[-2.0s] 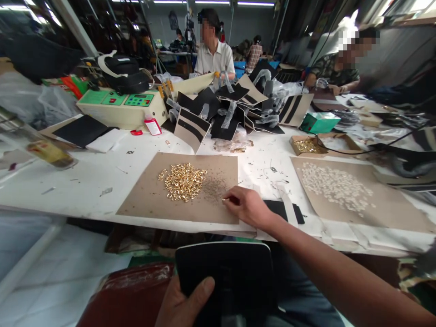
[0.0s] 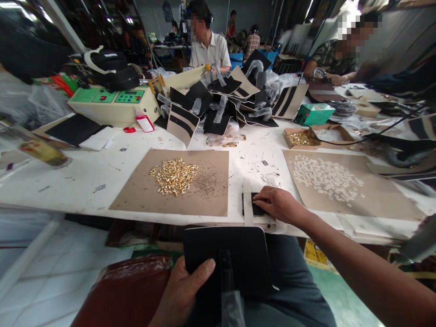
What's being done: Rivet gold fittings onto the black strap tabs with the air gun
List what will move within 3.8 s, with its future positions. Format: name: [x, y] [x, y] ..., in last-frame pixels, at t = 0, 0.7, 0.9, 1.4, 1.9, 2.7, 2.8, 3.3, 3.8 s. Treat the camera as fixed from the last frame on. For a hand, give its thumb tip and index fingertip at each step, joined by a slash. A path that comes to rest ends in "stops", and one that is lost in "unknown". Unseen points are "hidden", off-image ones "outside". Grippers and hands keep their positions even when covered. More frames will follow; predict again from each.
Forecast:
beige bag panel with black straps: [228, 265] [223, 246] [224, 245] [276, 290] [274, 269] [263, 244] [263, 242] [266, 242] [263, 221]
left hand: [215, 258]/[217, 249] [215, 245]/[215, 236] [217, 240]/[214, 228] [257, 259]/[240, 220] [255, 222]/[241, 198] [248, 198]/[239, 176] [248, 198]/[240, 175] [255, 200]/[257, 189] [258, 199]/[255, 191]
right hand: [257, 201]/[253, 203] [279, 201]/[272, 194] [250, 281]/[238, 241] [276, 236]/[264, 245] [275, 227]/[268, 225] [264, 196]/[272, 206] [263, 196]/[272, 206] [263, 197]/[266, 201] [313, 193]/[311, 189]

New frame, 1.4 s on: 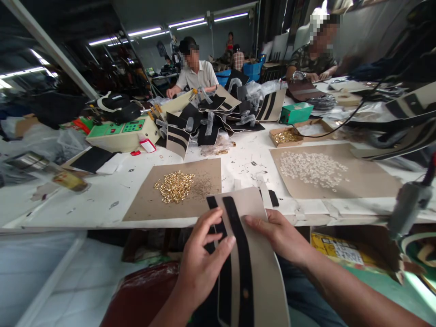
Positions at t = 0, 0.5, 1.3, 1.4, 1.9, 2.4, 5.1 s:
beige bag panel with black straps: [247, 259] [257, 251] [250, 233] [250, 232] [253, 232] [251, 214] [254, 233]
left hand: [231, 236]/[221, 211] [241, 215]/[229, 196] [237, 196]/[228, 178] [237, 196]/[228, 177] [243, 197]/[243, 187] [246, 196]/[243, 190] [247, 204]/[245, 196]
right hand: [244, 217]/[241, 229] [254, 215]/[252, 216] [250, 193]/[259, 201] [250, 193]/[259, 200] [251, 194]/[255, 197] [292, 183]/[291, 180] unknown

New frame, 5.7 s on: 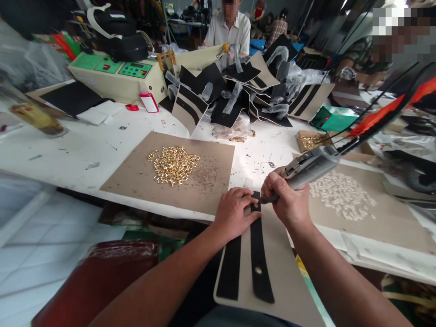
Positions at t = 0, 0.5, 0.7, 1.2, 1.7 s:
grey air gun with orange strap: [307, 170] [296, 173] [297, 174] [285, 173] [281, 173]
beige bag panel with black straps: [258, 259] [257, 262] [257, 262] [258, 260] [249, 250]
right hand: [269, 175]/[275, 186] [262, 179]/[267, 191] [262, 180]/[267, 192] [254, 186]/[263, 193] [251, 184]/[259, 190]

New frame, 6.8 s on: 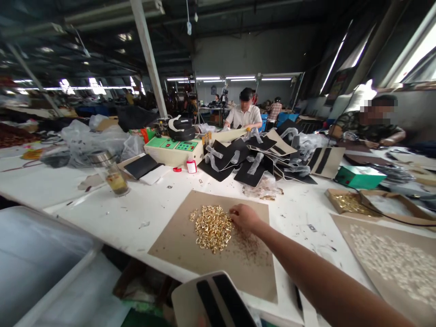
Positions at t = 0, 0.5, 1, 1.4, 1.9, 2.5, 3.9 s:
beige bag panel with black straps: hidden hidden hidden [271, 322] outside outside outside
small gold fitting: hidden [230, 213] [282, 233] [318, 270] [319, 284] [317, 283] hidden
right hand: [233, 215]/[229, 215] [234, 219]/[228, 217] [287, 238]/[284, 236] [328, 280]/[322, 278] [325, 286]/[317, 286] [324, 286]/[319, 289] [332, 279]/[340, 294]

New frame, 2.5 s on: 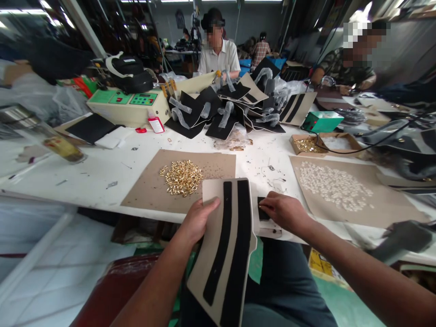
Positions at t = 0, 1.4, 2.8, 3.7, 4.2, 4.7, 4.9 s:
beige bag panel with black straps: [223, 247] [272, 253] [269, 245] [270, 231] [269, 217] [265, 206] [264, 205]
left hand: [221, 200]/[224, 199] [260, 203]/[255, 210] [255, 203]/[252, 205] [261, 203]/[261, 197] [256, 207]/[258, 199] [250, 210]/[253, 200] [250, 210]/[253, 200]
right hand: [263, 206]/[261, 209] [269, 201]/[274, 209] [266, 200]/[270, 202] [318, 193]/[316, 191] [326, 194]/[322, 197] [325, 195]/[317, 198] [324, 195]/[318, 197]

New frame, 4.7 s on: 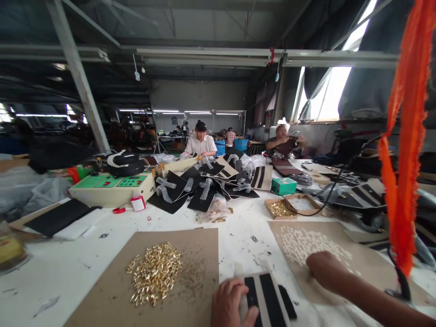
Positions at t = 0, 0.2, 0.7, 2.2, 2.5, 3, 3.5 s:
grey air gun with orange strap: [401, 304] [401, 304] [401, 304] [362, 279] [290, 249] [271, 248] [270, 252]
beige bag panel with black straps: [262, 302] [261, 300] outside outside outside outside outside
left hand: [247, 313]/[248, 293] [247, 313]/[247, 293] [259, 311]/[254, 293] [260, 309]/[258, 296] stops
right hand: [319, 270]/[314, 275] [318, 269]/[315, 274] [264, 293]/[261, 302] [337, 286]/[335, 282] [264, 254]/[271, 264] [246, 261]/[259, 273] [246, 270]/[255, 277]

